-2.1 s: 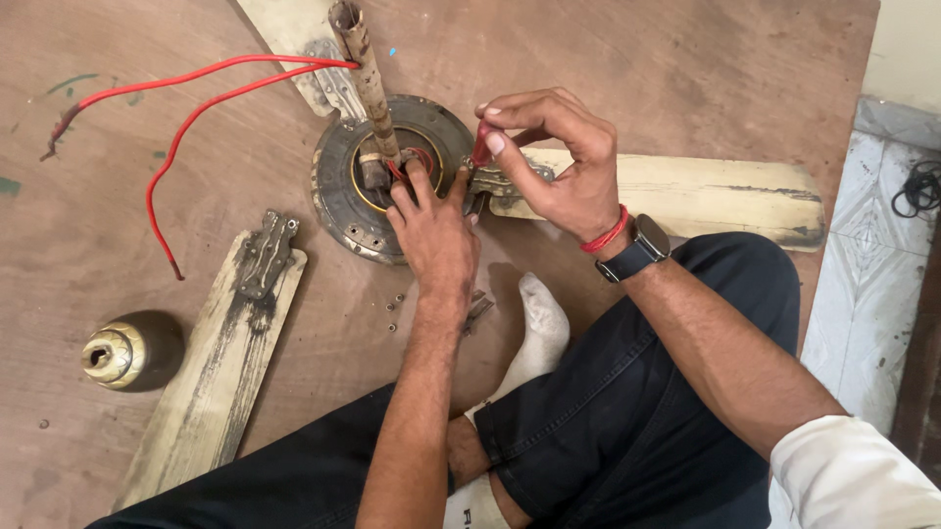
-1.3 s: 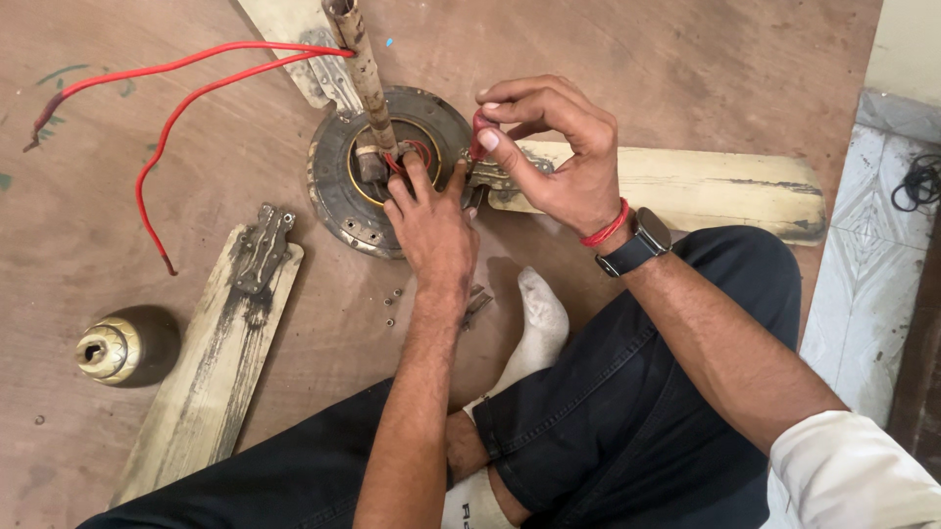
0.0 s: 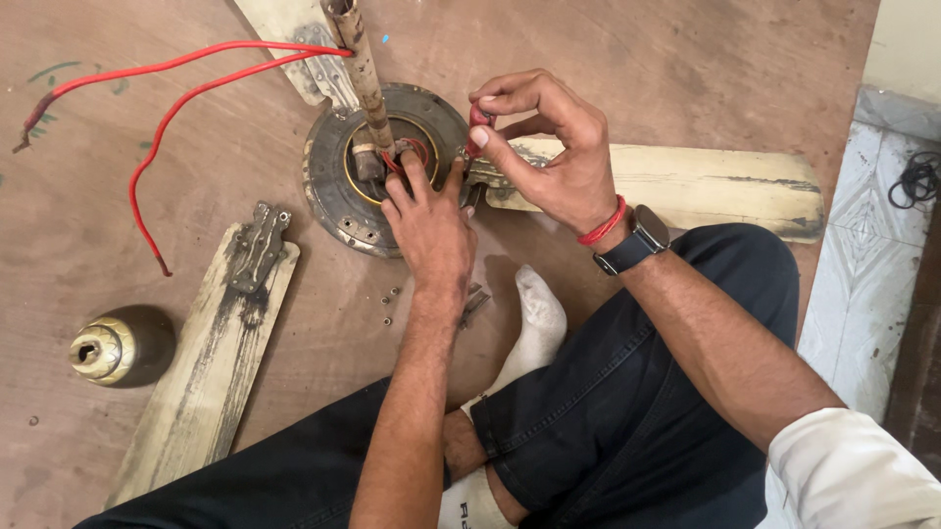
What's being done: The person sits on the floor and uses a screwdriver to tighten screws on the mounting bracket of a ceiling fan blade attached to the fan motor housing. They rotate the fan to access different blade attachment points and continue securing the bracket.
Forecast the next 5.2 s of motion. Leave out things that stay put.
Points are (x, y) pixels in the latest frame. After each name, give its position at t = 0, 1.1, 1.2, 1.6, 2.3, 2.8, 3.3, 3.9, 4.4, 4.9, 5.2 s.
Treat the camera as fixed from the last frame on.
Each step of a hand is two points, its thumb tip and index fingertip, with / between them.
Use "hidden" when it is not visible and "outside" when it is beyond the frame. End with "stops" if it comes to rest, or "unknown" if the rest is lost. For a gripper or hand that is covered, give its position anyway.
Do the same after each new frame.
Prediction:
red-handled screwdriver: (476, 132) (476, 132) (477, 132) (475, 132) (474, 132) (548, 110) (480, 141) (484, 202) (456, 249) (458, 246) (471, 212)
small metal screw: hidden hidden hidden hidden hidden (387, 287) (387, 287) (382, 294) (402, 275) (413, 265) (432, 226)
left hand: (464, 213)/(455, 157) (467, 210)/(452, 157) (467, 210)/(451, 157) (463, 212)/(451, 157) (467, 210)/(450, 158) (461, 213)/(444, 156) (368, 300)/(369, 270) (384, 293)/(386, 283) (403, 273)/(403, 265) (406, 268)/(417, 262) (423, 266)/(406, 234)
right hand: (481, 130)/(488, 105) (474, 130)/(486, 103) (474, 132)/(475, 111) (487, 133)/(479, 104) (481, 137)/(480, 114) (561, 62)/(557, 45) (476, 137)/(468, 134) (456, 213)/(456, 202) (425, 278)/(415, 254) (419, 276)/(410, 254) (438, 231)/(429, 213)

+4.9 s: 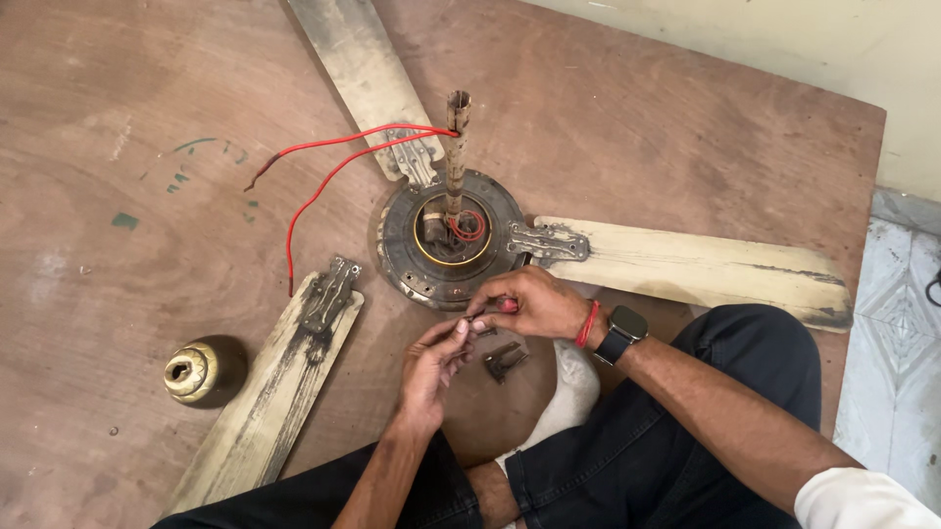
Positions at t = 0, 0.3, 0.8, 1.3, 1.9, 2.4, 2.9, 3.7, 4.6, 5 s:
red-handled screwdriver: (509, 306) (521, 277) (555, 230) (566, 244) stops
small metal screw: (470, 319) (490, 285) hidden hidden hidden hidden hidden hidden hidden hidden
left hand: (461, 325)/(470, 321) (477, 323)/(464, 296) (538, 280)/(432, 220) (532, 285)/(429, 219) stops
right hand: (475, 329)/(468, 310) (493, 292)/(487, 277) (531, 264)/(539, 219) (552, 305)/(569, 240) (562, 295)/(563, 237) (564, 299)/(563, 241) (560, 296)/(564, 240) (562, 298)/(561, 238) stops

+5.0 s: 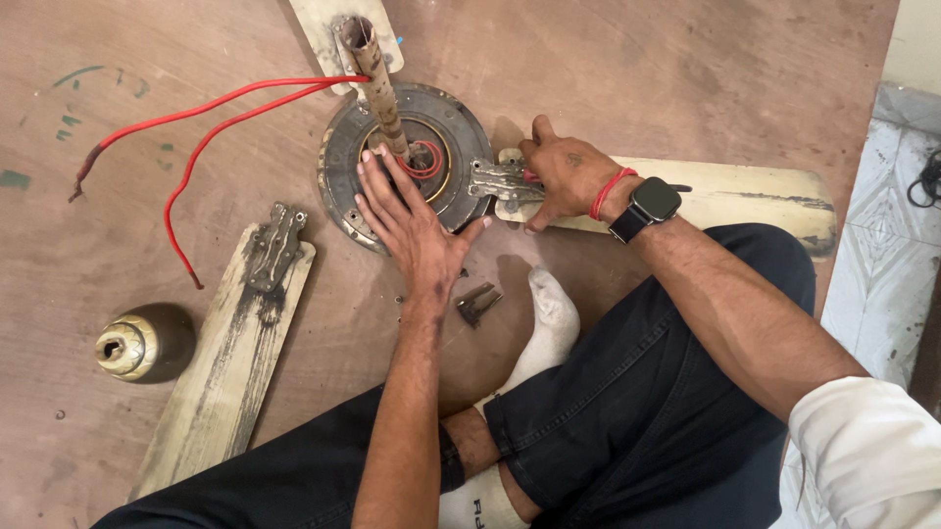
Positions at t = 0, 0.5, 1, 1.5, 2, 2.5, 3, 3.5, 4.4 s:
red-handled screwdriver: (532, 175) (531, 147) (508, 153) (503, 155) (501, 161) (498, 157) (552, 94) (514, 118) (501, 116)
right hand: (535, 233)/(528, 158) (511, 158)/(507, 132) (498, 159)/(478, 149) (488, 164)/(479, 153) (485, 166)/(480, 159) (476, 167)/(483, 157) (507, 75)/(515, 92) (541, 61)/(519, 80) (534, 66)/(505, 75)

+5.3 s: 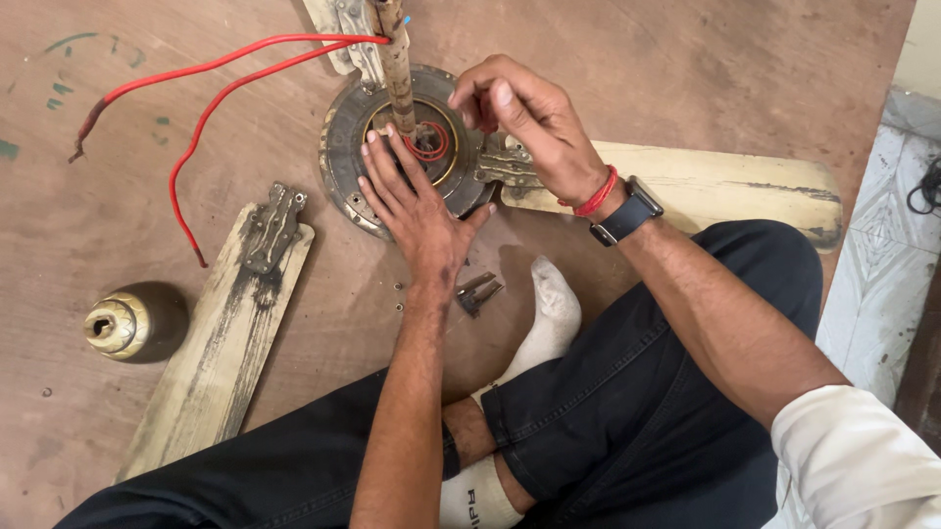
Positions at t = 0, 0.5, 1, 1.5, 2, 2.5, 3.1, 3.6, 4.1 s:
right hand: (497, 90)/(461, 108) (465, 110)/(450, 85) (484, 99)/(472, 75) (494, 89)/(507, 69) (499, 87)/(504, 66) (497, 92)/(499, 79) (494, 93)/(494, 78) (493, 97)/(492, 78) (491, 100)/(491, 76)

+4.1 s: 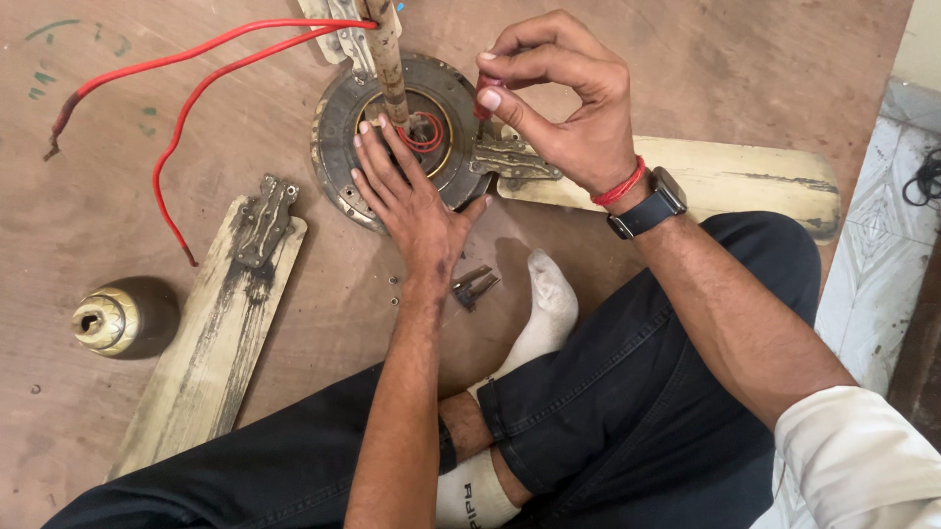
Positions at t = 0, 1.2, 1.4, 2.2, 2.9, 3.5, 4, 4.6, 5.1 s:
right hand: (488, 94)/(487, 68) (492, 89)/(487, 61) (489, 87)/(492, 59) (493, 86)/(507, 63) (495, 86)/(501, 63) (498, 82)/(503, 68) (503, 84)/(508, 73) (501, 79)/(503, 65) (499, 79)/(501, 64)

